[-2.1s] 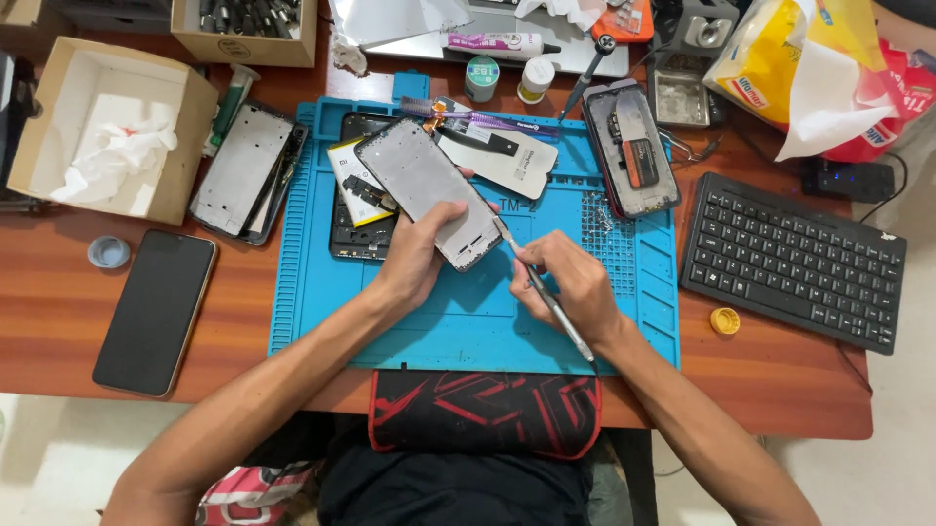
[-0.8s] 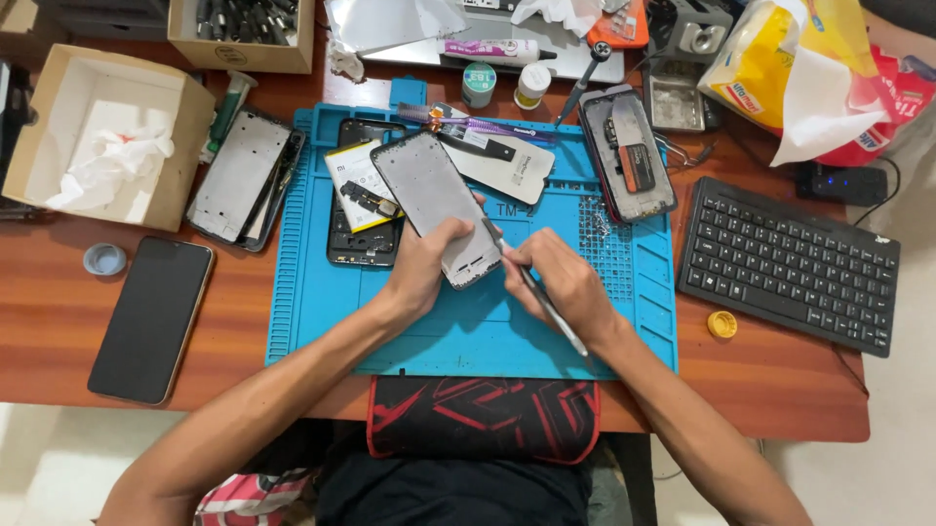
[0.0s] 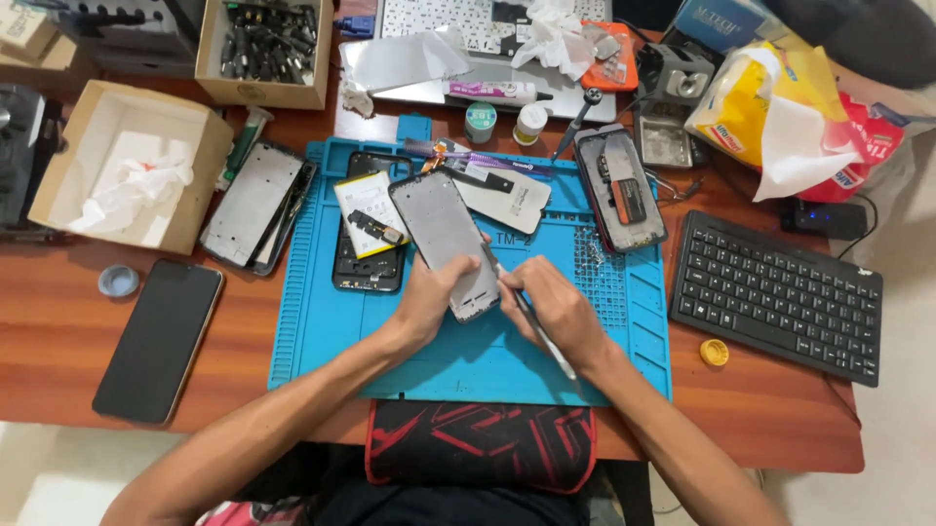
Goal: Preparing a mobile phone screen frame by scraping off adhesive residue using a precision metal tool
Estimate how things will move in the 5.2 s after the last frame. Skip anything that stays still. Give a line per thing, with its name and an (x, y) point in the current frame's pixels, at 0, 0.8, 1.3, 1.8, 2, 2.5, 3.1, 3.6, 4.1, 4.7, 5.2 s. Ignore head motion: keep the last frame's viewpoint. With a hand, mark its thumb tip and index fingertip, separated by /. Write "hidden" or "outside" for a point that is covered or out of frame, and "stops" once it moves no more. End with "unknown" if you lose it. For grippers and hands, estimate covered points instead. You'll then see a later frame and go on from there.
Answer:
silver precision knife: (529, 316) (532, 322) (532, 320) (533, 323) (529, 310) (544, 321) (533, 318) (540, 323) (538, 318) (537, 316) (544, 331)
left hand: (487, 255)/(474, 233) (490, 249)/(472, 235) (482, 253)/(473, 237) (484, 252)/(479, 238) (495, 256)/(479, 241) (485, 246)/(468, 232) (488, 257)/(475, 238) (487, 256)/(474, 236) (488, 269)/(482, 259) (487, 265)/(474, 243) (485, 245)/(467, 224)

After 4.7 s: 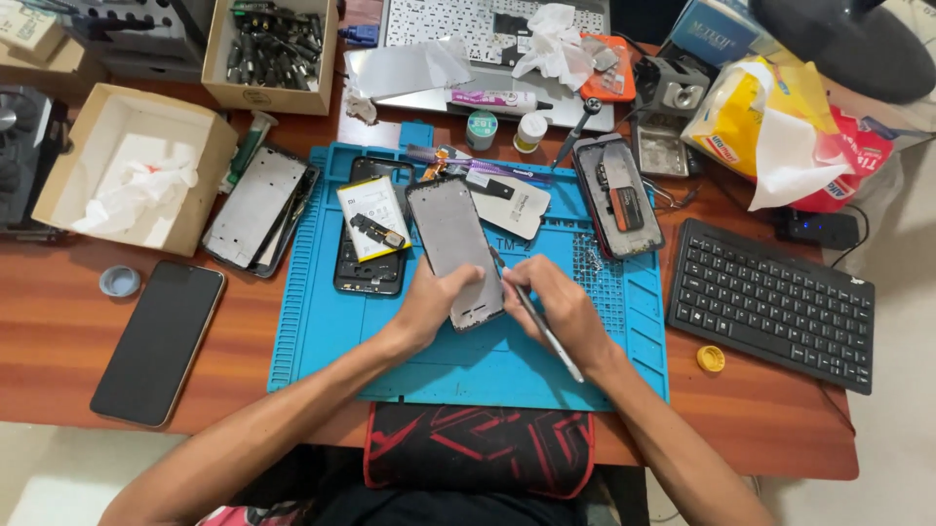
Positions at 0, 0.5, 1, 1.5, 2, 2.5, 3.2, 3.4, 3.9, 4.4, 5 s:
grey phone screen frame: (458, 253) (439, 241) (452, 247) (449, 245) (435, 239) (459, 253) (446, 244) stops
silver precision knife: (537, 319) (543, 334) (541, 321) (545, 332) (544, 337) (542, 320) (548, 335) (549, 335) (541, 338) stops
left hand: (489, 267)/(475, 246) (487, 247)/(469, 227) (495, 261)/(479, 238) (490, 253)/(475, 237) (494, 246)/(473, 227) (495, 271)/(479, 241) (489, 254)/(473, 232) (489, 253)/(474, 230) (486, 255)/(472, 239) (480, 253)/(471, 242) (481, 251)/(472, 254)
right hand: (501, 285)/(507, 282) (501, 302)/(510, 300) (502, 287)/(508, 284) (504, 297)/(513, 295) (505, 299)/(509, 300) (503, 280)/(509, 281) (510, 295)/(515, 298) (509, 301)/(514, 302) (500, 301)/(509, 303) stops

